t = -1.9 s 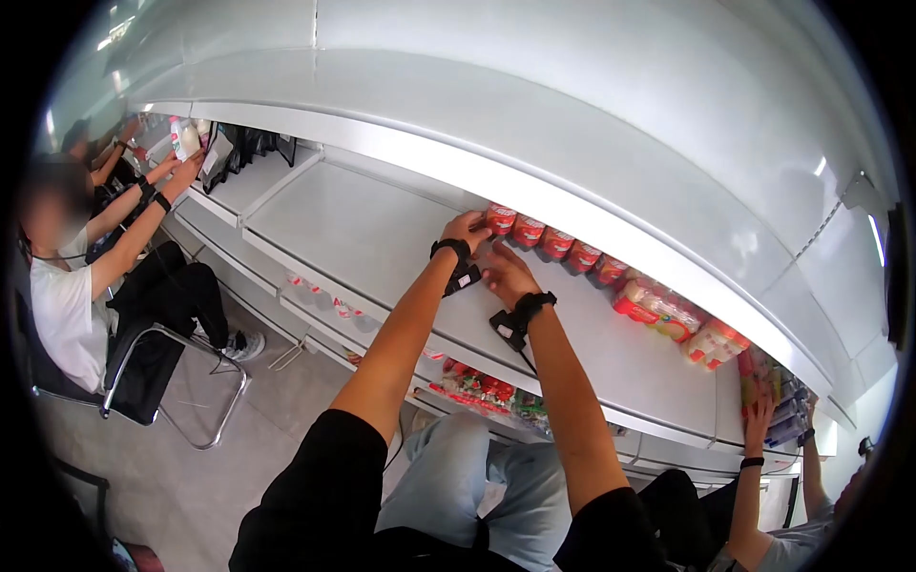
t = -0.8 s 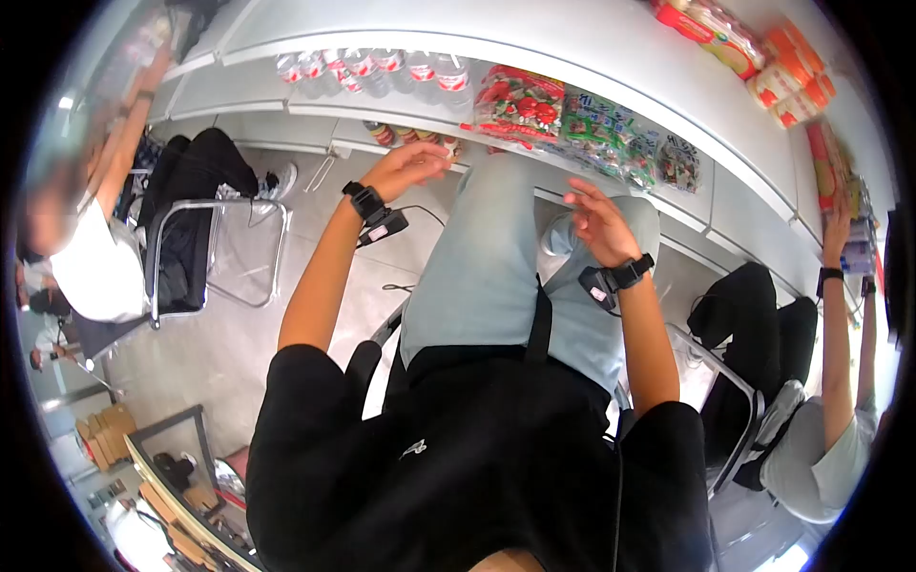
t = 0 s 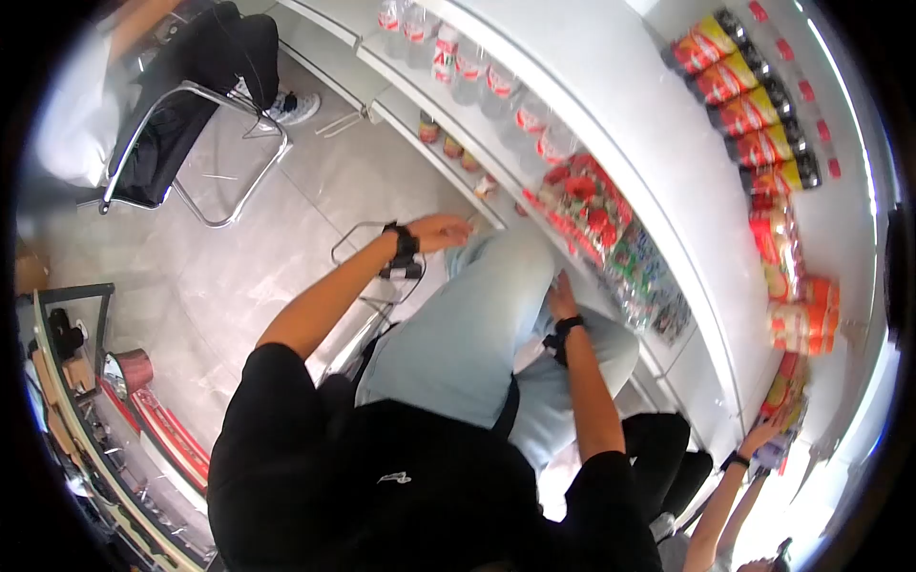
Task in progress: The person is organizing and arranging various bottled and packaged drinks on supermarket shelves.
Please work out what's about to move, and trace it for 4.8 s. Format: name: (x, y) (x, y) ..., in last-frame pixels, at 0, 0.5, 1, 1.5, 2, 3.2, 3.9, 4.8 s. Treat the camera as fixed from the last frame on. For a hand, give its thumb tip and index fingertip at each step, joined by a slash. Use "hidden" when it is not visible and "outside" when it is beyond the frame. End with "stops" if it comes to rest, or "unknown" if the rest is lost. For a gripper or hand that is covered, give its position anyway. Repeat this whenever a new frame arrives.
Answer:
cola bottle with red cap and red-yellow label: hidden hidden hidden hidden (564, 263) (781, 268) (684, 26) (671, 22)
left hand: (464, 241)/(470, 232) (460, 218)/(468, 214) (448, 224)/(454, 219) (455, 223)/(460, 220) (470, 228)/(476, 215) (709, 255)/(739, 184) (643, 56)/(640, 9) (662, 37)/(643, 13)
right hand: (546, 284)/(562, 269) (524, 252)/(537, 239) (518, 245)/(530, 234) (497, 252)/(512, 242) (540, 266)/(547, 257) (813, 264)/(817, 222) (653, 91)/(671, 66) (660, 52)/(658, 44)

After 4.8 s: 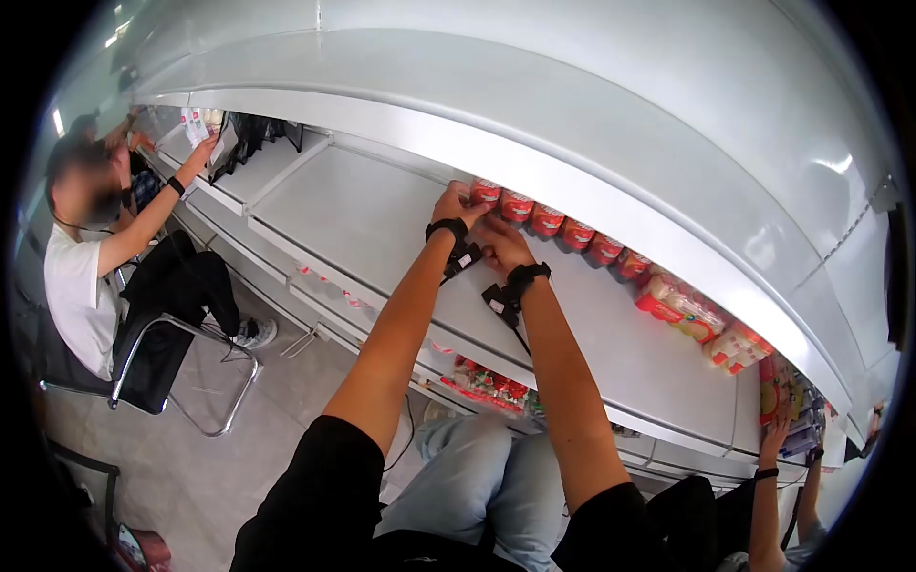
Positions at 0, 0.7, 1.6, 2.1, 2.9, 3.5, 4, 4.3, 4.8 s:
cola bottle with red cap and red-yellow label: (485, 192) (491, 174) stops
cola bottle with red cap and red-yellow label: (400, 367) (400, 367) (400, 367) (400, 367) (390, 384) (381, 398) (435, 491) (550, 470) (631, 351)
left hand: (486, 208)/(467, 195) (492, 267)/(492, 255) (409, 419)/(409, 406) (394, 382)/(389, 368) (404, 357)/(397, 354) (387, 405)/(380, 392) (425, 494)/(432, 463) (571, 475)/(580, 437) (585, 385)/(595, 337)
right hand: (479, 231)/(484, 217) (513, 296)/(510, 280) (548, 473)/(541, 461) (547, 469)/(540, 455) (554, 462)/(542, 453) (551, 459)/(539, 451) (488, 506)/(492, 466) (529, 489)/(557, 442) (610, 391)/(629, 356)

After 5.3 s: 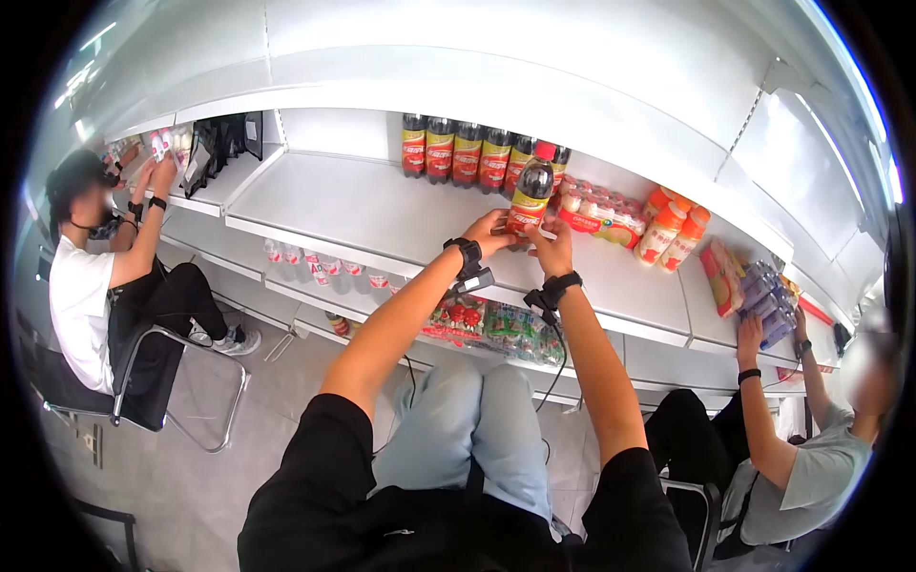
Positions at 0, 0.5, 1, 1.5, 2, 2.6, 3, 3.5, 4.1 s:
cola bottle with red cap and red-yellow label: (531, 197) (535, 182) stops
cola bottle with red cap and red-yellow label: (360, 327) (360, 327) (360, 327) (360, 327) (357, 335) (352, 347) (348, 356) (409, 360) (564, 275)
left hand: (516, 239)/(513, 215) (521, 208)/(513, 197) (522, 220)/(508, 202) (375, 344)/(381, 343) (350, 323)/(338, 316) (358, 323)/(352, 317) (348, 362)/(344, 350) (398, 362)/(396, 330) (545, 314)/(544, 283)
right hand: (528, 227)/(544, 220) (538, 220)/(539, 210) (539, 227)/(537, 220) (536, 230)/(530, 226) (379, 350)/(372, 346) (395, 354)/(392, 356) (400, 351)/(396, 352) (421, 397)/(409, 359) (552, 326)/(558, 296)

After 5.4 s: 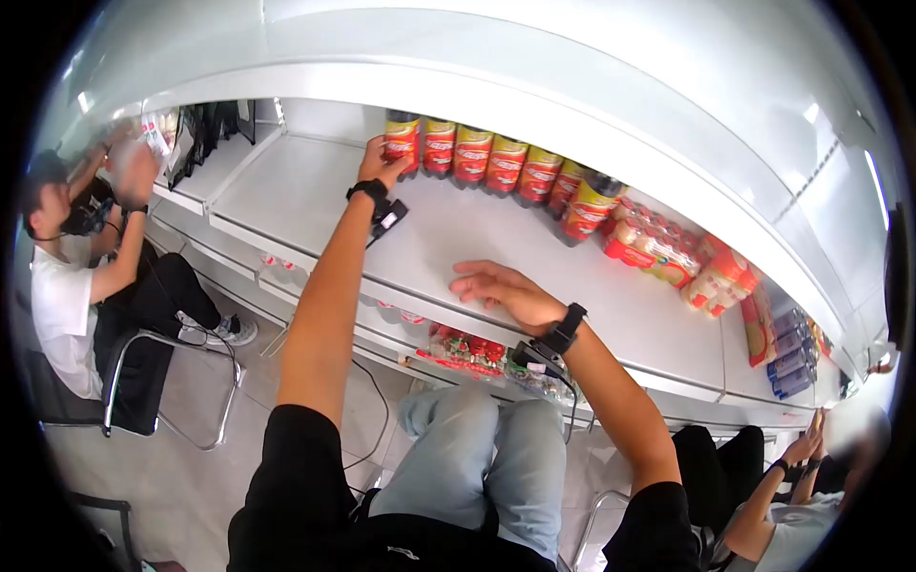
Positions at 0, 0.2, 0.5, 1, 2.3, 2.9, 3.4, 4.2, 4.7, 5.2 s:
cola bottle with red cap and red-yellow label: (590, 207) (590, 207) (590, 207) (590, 207) (370, 171) (367, 136) (379, 133) hidden hidden hidden
left hand: (411, 159)/(389, 136) (411, 152)/(392, 135) (415, 148)/(395, 131) (466, 214)/(450, 192) (391, 218)/(369, 192) (381, 152)/(359, 136) (392, 149)/(368, 125) (300, 351)/(307, 341) (329, 354)/(321, 343) (339, 321)/(329, 314)
right hand: (478, 288)/(459, 272) (444, 262)/(427, 250) (435, 249)/(419, 236) (586, 266)/(595, 248) (437, 264)/(428, 237) (437, 260)/(424, 244) (442, 256)/(427, 241) (444, 354)/(432, 339) (350, 429)/(345, 424) (362, 405)/(358, 404)

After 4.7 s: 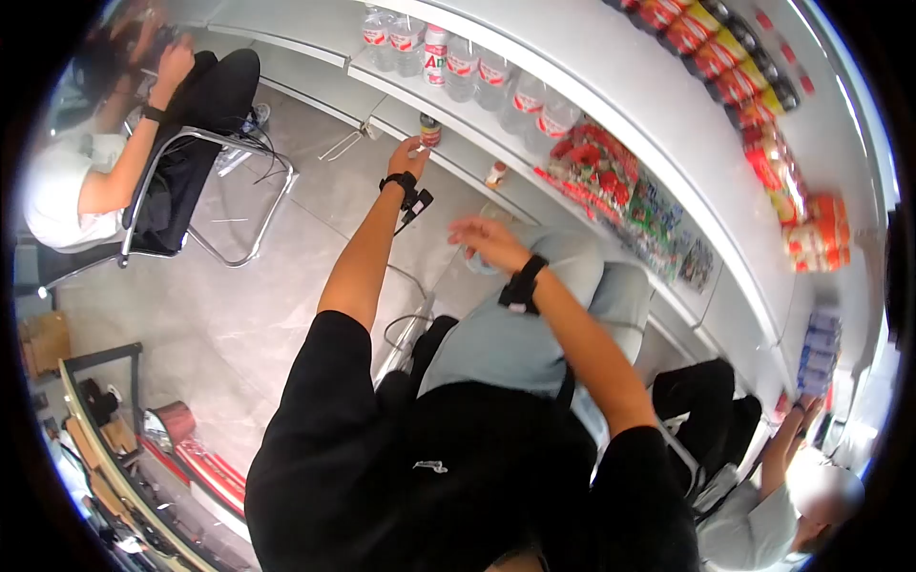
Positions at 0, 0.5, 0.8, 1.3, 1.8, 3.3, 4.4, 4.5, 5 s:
cola bottle with red cap and red-yellow label: (429, 130) (427, 122) (427, 138) (427, 184) (558, 264) outside outside outside outside
left hand: (427, 152)/(418, 139) (439, 122)/(426, 114) (434, 119)/(422, 111) (423, 184)/(416, 164) (581, 271)/(571, 212) (549, 9)/outside outside outside outside
right hand: (459, 235)/(450, 229) (470, 211)/(462, 210) (469, 212)/(458, 212) (451, 234)/(449, 206) (499, 281)/(515, 227) (593, 293)/(599, 254) (594, 264)/(595, 241) (596, 261)/(596, 238) (596, 274)/(595, 251)

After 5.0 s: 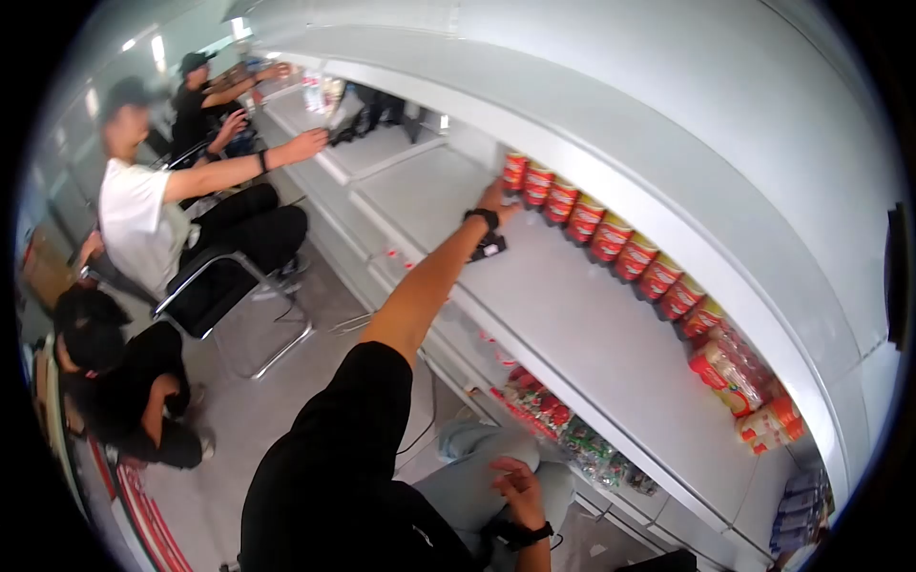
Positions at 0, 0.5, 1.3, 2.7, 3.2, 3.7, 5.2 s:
left hand: (520, 206)/(504, 173) (458, 446)/(466, 439) (429, 459)/(432, 458) (439, 473)/(428, 486) (442, 480)/(420, 491) (443, 484)/(448, 477) (446, 495)/(446, 489)
right hand: (498, 478)/(503, 461) (510, 508)/(509, 495) (560, 534)/(562, 518) (556, 517)/(554, 505) stops

